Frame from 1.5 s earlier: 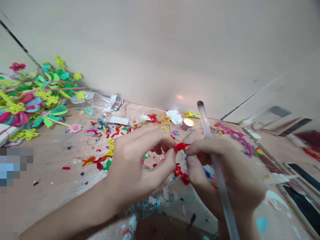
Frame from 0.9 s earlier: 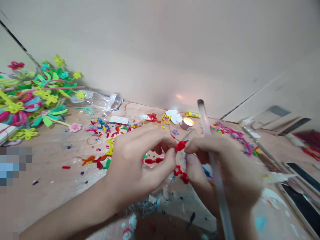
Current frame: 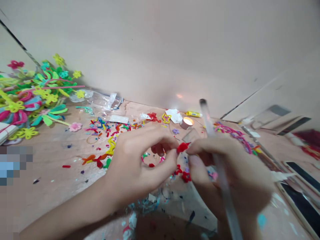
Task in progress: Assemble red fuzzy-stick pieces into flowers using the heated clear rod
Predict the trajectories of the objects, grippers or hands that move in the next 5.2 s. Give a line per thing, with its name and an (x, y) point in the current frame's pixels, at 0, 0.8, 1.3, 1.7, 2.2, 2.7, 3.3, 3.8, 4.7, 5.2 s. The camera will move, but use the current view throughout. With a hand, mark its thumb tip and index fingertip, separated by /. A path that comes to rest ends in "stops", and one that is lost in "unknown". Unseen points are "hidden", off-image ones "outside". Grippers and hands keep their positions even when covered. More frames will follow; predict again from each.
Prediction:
clear glue rod: (220, 170) (232, 171) (240, 170) (214, 172) (215, 174) (234, 175) (223, 173) (220, 174) (215, 170) (215, 150)
red fuzzy-stick piece: (182, 147) (182, 146) (182, 147) (181, 152) (182, 152) (184, 150) (179, 143) (179, 148) (177, 149) (185, 136)
left hand: (168, 148)/(175, 156) (169, 150)/(179, 156) (173, 153)/(180, 158) (173, 155)/(180, 160) (170, 153)/(179, 159) (172, 152)/(179, 159) (183, 149)/(181, 150) (180, 157)/(180, 156) (174, 153)/(176, 156) (172, 134)/(174, 141)
right hand: (198, 152)/(192, 156) (201, 151)/(195, 156) (204, 153)/(197, 156) (202, 153)/(195, 157) (199, 153)/(194, 159) (197, 149)/(190, 154) (186, 144)/(184, 145) (182, 146)/(186, 154) (179, 147)/(181, 158) (184, 136)/(185, 143)

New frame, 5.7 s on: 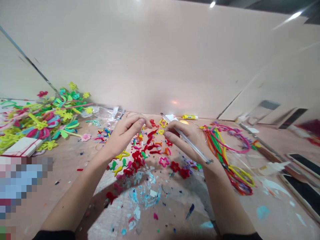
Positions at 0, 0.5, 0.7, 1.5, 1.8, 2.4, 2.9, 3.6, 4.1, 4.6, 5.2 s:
clear glue rod: (189, 142) (184, 143) (186, 143) (179, 141) (180, 140) (178, 142) (179, 142) stops
red fuzzy-stick piece: hidden hidden hidden hidden hidden hidden (140, 154) (130, 122) (158, 134) (160, 136) (160, 136)
left hand: (146, 120)/(151, 129) (158, 127)/(154, 138) (162, 127)/(157, 137) (160, 130)/(158, 134) (152, 122)/(151, 121) (134, 153)/(136, 152) (136, 156)/(139, 155) (130, 125)/(128, 123) (159, 135)/(157, 133) (162, 138)/(158, 136) (162, 139)/(158, 135)

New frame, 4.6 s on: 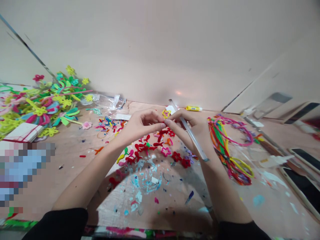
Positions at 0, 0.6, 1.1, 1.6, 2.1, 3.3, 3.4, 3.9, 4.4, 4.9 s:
clear glue rod: (189, 131) (188, 131) (188, 131) (190, 130) (190, 130) (198, 127) (191, 129) (185, 130) (184, 134) (184, 133)
left hand: (167, 126)/(163, 124) (168, 127)/(163, 123) (166, 128)/(161, 124) (165, 127)/(164, 123) (165, 125)/(163, 123) (166, 126)/(161, 123) (166, 125)/(161, 122) (164, 128)/(160, 126) (163, 124)/(158, 122) (160, 124)/(160, 122)
right hand: (166, 120)/(169, 126) (165, 121)/(169, 125) (164, 122)/(168, 126) (166, 120)/(170, 124) (166, 120)/(171, 125) (174, 117)/(172, 118) (170, 123)/(166, 121) (169, 124)/(161, 122) (166, 124)/(160, 122) (165, 123)/(162, 123)

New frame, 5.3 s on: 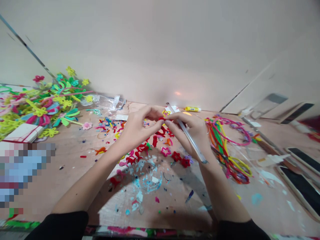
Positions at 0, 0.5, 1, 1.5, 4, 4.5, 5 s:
clear glue rod: (186, 133) (188, 133) (188, 134) (188, 134) (195, 120) stops
left hand: (162, 121)/(163, 118) (165, 123)/(162, 118) (165, 122)/(163, 118) (162, 121)/(164, 119) (161, 121)/(158, 122) stops
right hand: (166, 121)/(163, 121) (166, 121)/(164, 120) (167, 120)/(163, 119) (169, 119)/(165, 118) (192, 115)/(192, 114) unknown

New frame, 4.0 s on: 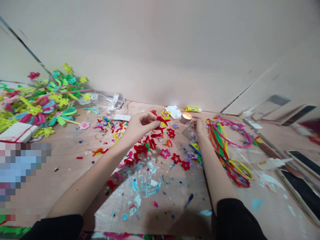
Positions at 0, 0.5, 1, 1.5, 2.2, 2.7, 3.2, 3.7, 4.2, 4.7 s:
clear glue rod: (196, 121) (196, 121) (195, 121) (195, 121) (207, 105) (206, 113) (196, 116) stops
red fuzzy-stick piece: (162, 120) (161, 120) (161, 120) (162, 120) (160, 119) (159, 114) (159, 113) stops
left hand: (161, 123)/(158, 124) (162, 123)/(157, 124) (162, 123)/(158, 124) (162, 123)/(157, 124) (160, 121)/(157, 123) (158, 117)/(154, 121) (159, 116)/(156, 120) (161, 116)/(159, 118) stops

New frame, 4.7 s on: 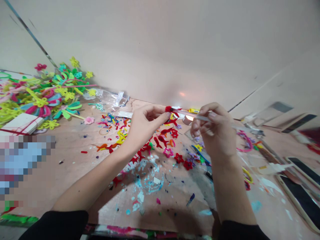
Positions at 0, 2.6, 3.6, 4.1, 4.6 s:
clear glue rod: (207, 119) (222, 143) (218, 152) (259, 142) (242, 139)
red fuzzy-stick piece: (170, 110) (172, 116) (175, 120) (174, 119) (171, 116)
left hand: (172, 115)/(170, 116) (168, 118)/(170, 119) (170, 121)/(172, 123) (171, 122)/(170, 123) (170, 120)/(168, 121)
right hand: (204, 112)/(202, 115) (206, 129)/(197, 131) (205, 135)/(195, 134) (231, 135)/(232, 120) (217, 133)/(224, 122)

